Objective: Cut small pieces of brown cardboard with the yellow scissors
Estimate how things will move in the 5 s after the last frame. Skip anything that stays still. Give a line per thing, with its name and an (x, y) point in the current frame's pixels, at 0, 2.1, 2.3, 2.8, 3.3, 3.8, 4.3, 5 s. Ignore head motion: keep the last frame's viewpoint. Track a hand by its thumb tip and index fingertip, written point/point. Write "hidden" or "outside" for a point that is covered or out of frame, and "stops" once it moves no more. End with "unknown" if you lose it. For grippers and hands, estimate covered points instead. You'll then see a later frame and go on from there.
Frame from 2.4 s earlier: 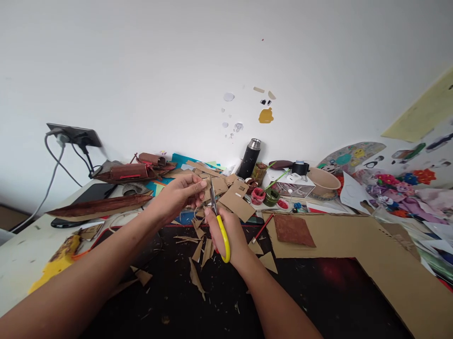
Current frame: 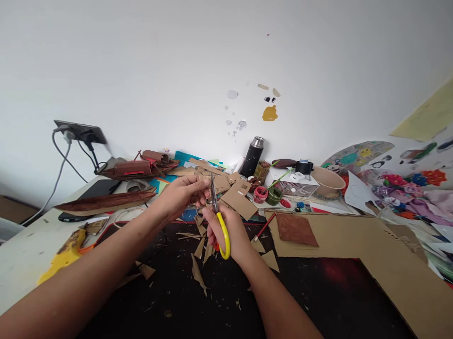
left hand: (213, 181)/(208, 193) (210, 183)/(200, 195) stops
right hand: (200, 209)/(205, 217) (202, 208)/(207, 223) (202, 211)/(211, 224) (199, 213)/(208, 226) (195, 214)/(201, 219) (196, 213)/(203, 220) unknown

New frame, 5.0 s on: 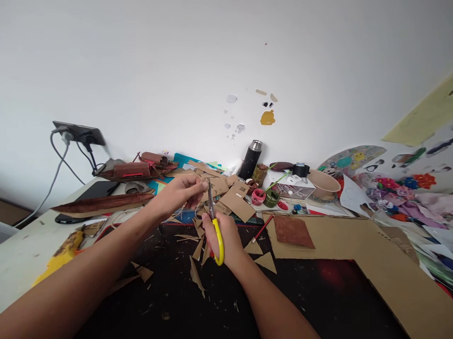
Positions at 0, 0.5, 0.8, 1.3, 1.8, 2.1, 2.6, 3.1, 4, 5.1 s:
scissors with yellow and red handles: (214, 221) (216, 220) (212, 219) (231, 211) (233, 210) (234, 208) (229, 211) (216, 218) (212, 224) (218, 218)
small brown cardboard piece: (205, 184) (207, 182) (200, 178) (204, 185) (213, 194) (213, 195) (202, 177) (194, 170) (199, 172) (204, 179)
left hand: (211, 184)/(199, 196) (212, 183)/(204, 196) (203, 177)/(196, 187) (210, 184)/(199, 194) (219, 195)/(208, 206) (218, 199)/(204, 207) (208, 178)/(198, 188) (197, 168)/(190, 180) (202, 171)/(191, 186) (210, 182)/(196, 192)
right hand: (202, 215)/(203, 226) (197, 214)/(200, 220) (192, 217)/(195, 221) (216, 198)/(217, 206) (216, 198)/(219, 203) (217, 198)/(221, 202) (218, 198)/(211, 206) (205, 210)/(199, 217) (192, 220)/(193, 223) (204, 209)/(199, 216)

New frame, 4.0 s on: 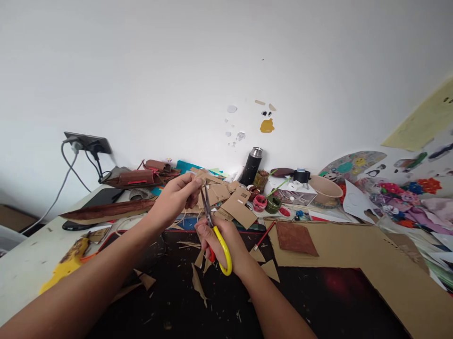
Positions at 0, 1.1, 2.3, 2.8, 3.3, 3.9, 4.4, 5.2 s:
small brown cardboard piece: (201, 179) (206, 185) (204, 184) (209, 190) stops
left hand: (204, 178)/(194, 192) (212, 188)/(198, 199) (209, 185)/(198, 196) (215, 190)/(203, 202) (214, 193)/(202, 204) stops
right hand: (194, 226)/(195, 229) (206, 215)/(201, 222) (206, 216)/(202, 223) (200, 219)/(200, 224) stops

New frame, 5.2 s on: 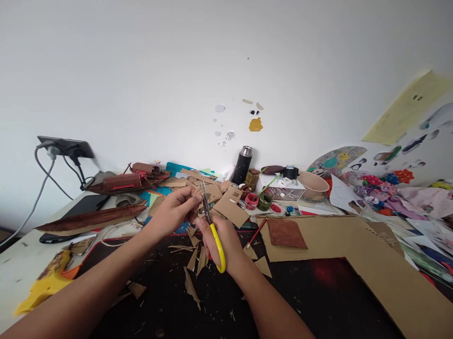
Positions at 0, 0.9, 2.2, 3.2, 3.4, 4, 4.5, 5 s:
right hand: (193, 220)/(194, 228) (197, 221)/(198, 233) (188, 233)/(192, 221) (195, 219)/(193, 224) stops

